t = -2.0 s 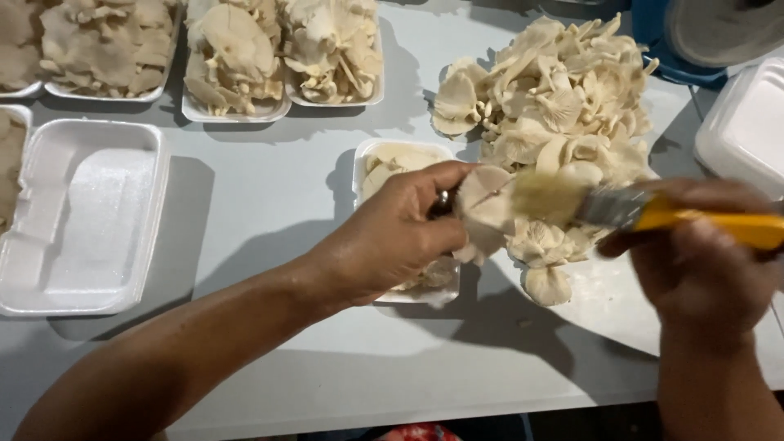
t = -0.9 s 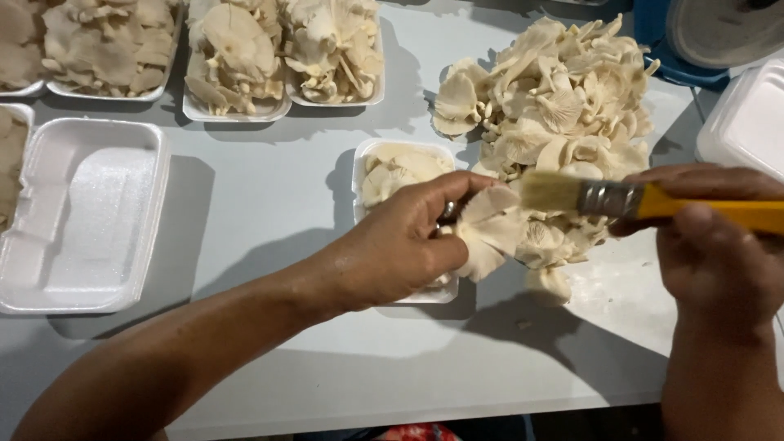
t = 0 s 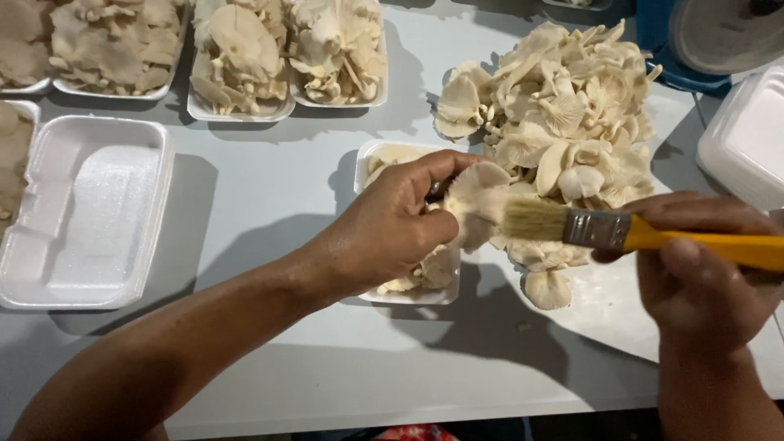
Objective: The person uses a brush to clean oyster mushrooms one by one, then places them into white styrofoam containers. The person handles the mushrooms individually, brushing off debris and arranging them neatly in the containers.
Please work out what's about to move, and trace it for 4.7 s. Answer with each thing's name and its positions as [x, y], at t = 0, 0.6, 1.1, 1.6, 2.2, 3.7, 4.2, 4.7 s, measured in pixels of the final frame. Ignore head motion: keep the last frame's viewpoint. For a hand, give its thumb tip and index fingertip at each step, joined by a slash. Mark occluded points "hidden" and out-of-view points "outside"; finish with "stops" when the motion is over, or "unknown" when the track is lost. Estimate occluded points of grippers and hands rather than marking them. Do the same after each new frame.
yellow-handled paintbrush: [655, 236] [640, 235] [639, 243] [633, 242] [628, 256] [621, 271] [625, 265] [610, 264]
large fan-shaped oyster mushroom: [475, 203] [472, 194] [477, 204] [483, 212] [486, 206] [495, 222] stops
left hand: [472, 232]/[502, 183] [458, 227]/[496, 172] [454, 234]/[501, 181] [467, 238]/[509, 194] [453, 224]/[500, 176] [451, 247]/[506, 194] [464, 243]/[514, 210] [458, 238]/[510, 213]
right hand: [674, 252]/[652, 227] [653, 246]/[633, 219] [653, 247]/[637, 227] [646, 245]/[630, 225] [622, 260]/[607, 244] [602, 274]/[585, 259] [615, 272]/[601, 254] [593, 267]/[580, 255]

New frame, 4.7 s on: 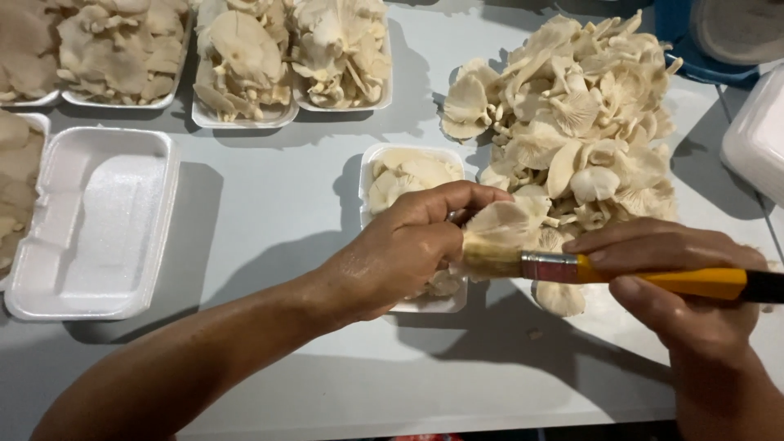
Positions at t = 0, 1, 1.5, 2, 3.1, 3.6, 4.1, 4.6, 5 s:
yellow-handled paintbrush: [625, 274] [636, 248] [635, 256] [625, 270] [619, 259] [628, 248] [671, 216] [660, 215] [645, 228]
large fan-shaped oyster mushroom: [496, 232] [475, 225] [484, 238] [483, 236] [486, 228] [475, 220] [479, 209] [475, 200] [476, 199]
left hand: [464, 247]/[518, 221] [462, 233]/[510, 192] [456, 244]/[518, 205] [454, 240]/[510, 199] [454, 229]/[511, 194] [455, 223]/[503, 180] [447, 219]/[501, 166] [442, 215]/[495, 167] [448, 215]/[494, 164]
right hand: [606, 278]/[592, 264] [631, 250]/[612, 233] [623, 261]/[607, 229] [609, 273]/[595, 250] [603, 265]/[584, 235] [631, 256]/[616, 228] [681, 228]/[662, 199] [674, 219]/[658, 203] [635, 230]/[613, 213]

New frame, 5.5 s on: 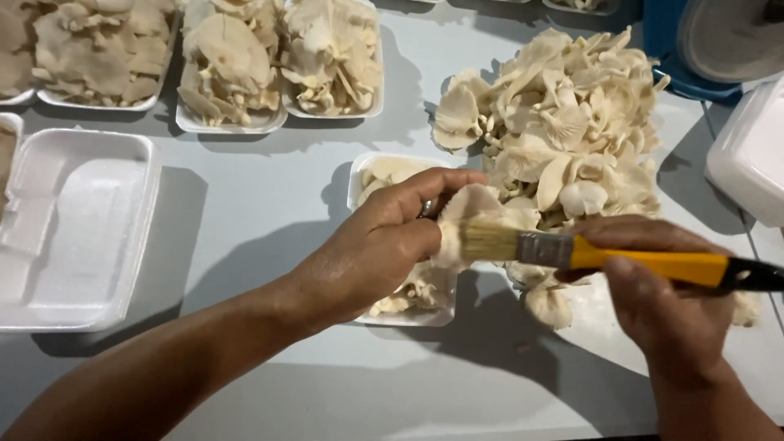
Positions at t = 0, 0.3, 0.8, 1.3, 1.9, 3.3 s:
yellow-handled paintbrush: [619, 258] [663, 258] [663, 231] [660, 214] [634, 220] [556, 287]
large fan-shaped oyster mushroom: [467, 224] [465, 224] [474, 242] [445, 174] [422, 215] [408, 262]
left hand: [449, 242]/[497, 191] [445, 238]/[487, 178] [451, 249]/[504, 209] [427, 202]/[462, 165] [407, 228]/[458, 176] [368, 233]/[362, 254]
right hand: [614, 258]/[594, 240] [683, 269]/[656, 249] [692, 239]/[671, 220] [683, 229]/[666, 202] [646, 225]/[625, 205] [532, 299]/[515, 275]

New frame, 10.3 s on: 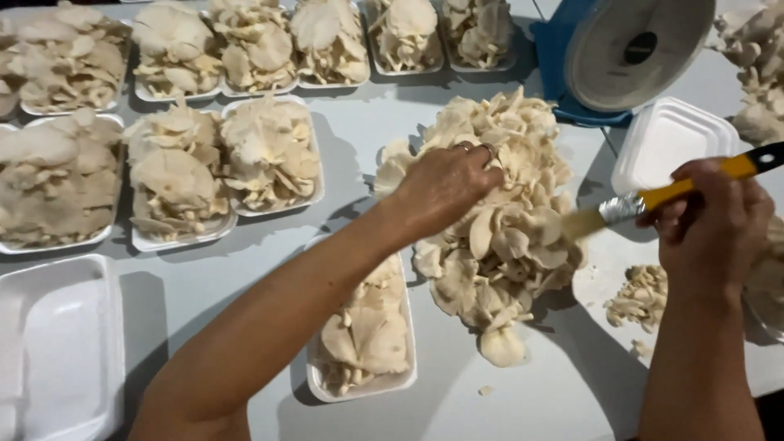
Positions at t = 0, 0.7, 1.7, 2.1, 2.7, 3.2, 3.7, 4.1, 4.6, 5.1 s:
yellow-handled paintbrush: [668, 194] [639, 201] [575, 220] [564, 248] [535, 276] [520, 282] [537, 226] [561, 191] [557, 207] [551, 213]
small oyster mushroom: hidden hidden [404, 269] [390, 272] [395, 288] [390, 282] [337, 281] stops
left hand: [499, 173]/[482, 185] [476, 209]/[463, 237] [400, 313]/[409, 263] [378, 301]/[397, 261] [383, 314]/[401, 272] [378, 300]/[400, 274] [303, 288]/[324, 270] [303, 323]/[314, 315] [309, 330]/[313, 312] [308, 324]/[321, 311]
right hand: [698, 172]/[680, 183] [636, 183]/[624, 192] [588, 215]/[566, 204] [611, 255]/[583, 239] [550, 273]/[533, 258] [558, 291]/[535, 266] [590, 223]/[567, 211] [612, 193]/[594, 176] [611, 209]/[591, 191] [605, 212]/[585, 194]

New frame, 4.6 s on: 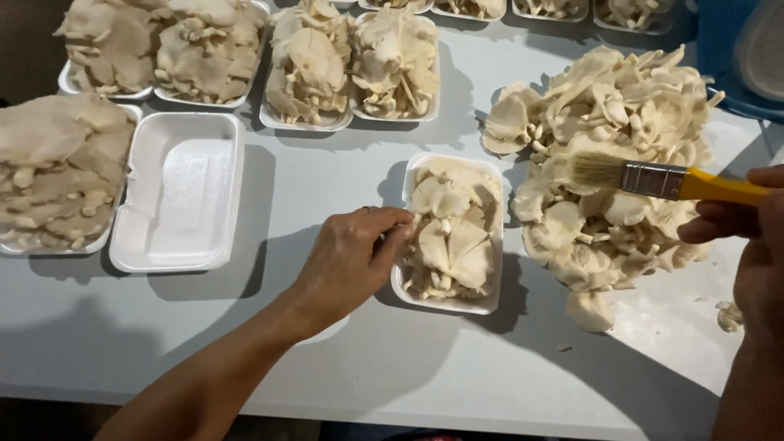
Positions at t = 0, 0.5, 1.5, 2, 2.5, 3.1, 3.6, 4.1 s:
yellow-handled paintbrush: [698, 185] [692, 187] [658, 211] [559, 243] outside outside outside outside
left hand: [410, 231]/[414, 218] [404, 230]/[419, 223] [409, 228]/[414, 226] [411, 239]/[420, 230] [410, 211]/[412, 202] [691, 202]/[700, 210] [662, 181]/[668, 175] [618, 106]/[635, 110]
right hand: [778, 192]/[749, 174] [773, 190]/[743, 174] [651, 211]/[637, 193] [552, 253]/[547, 226] outside outside outside outside

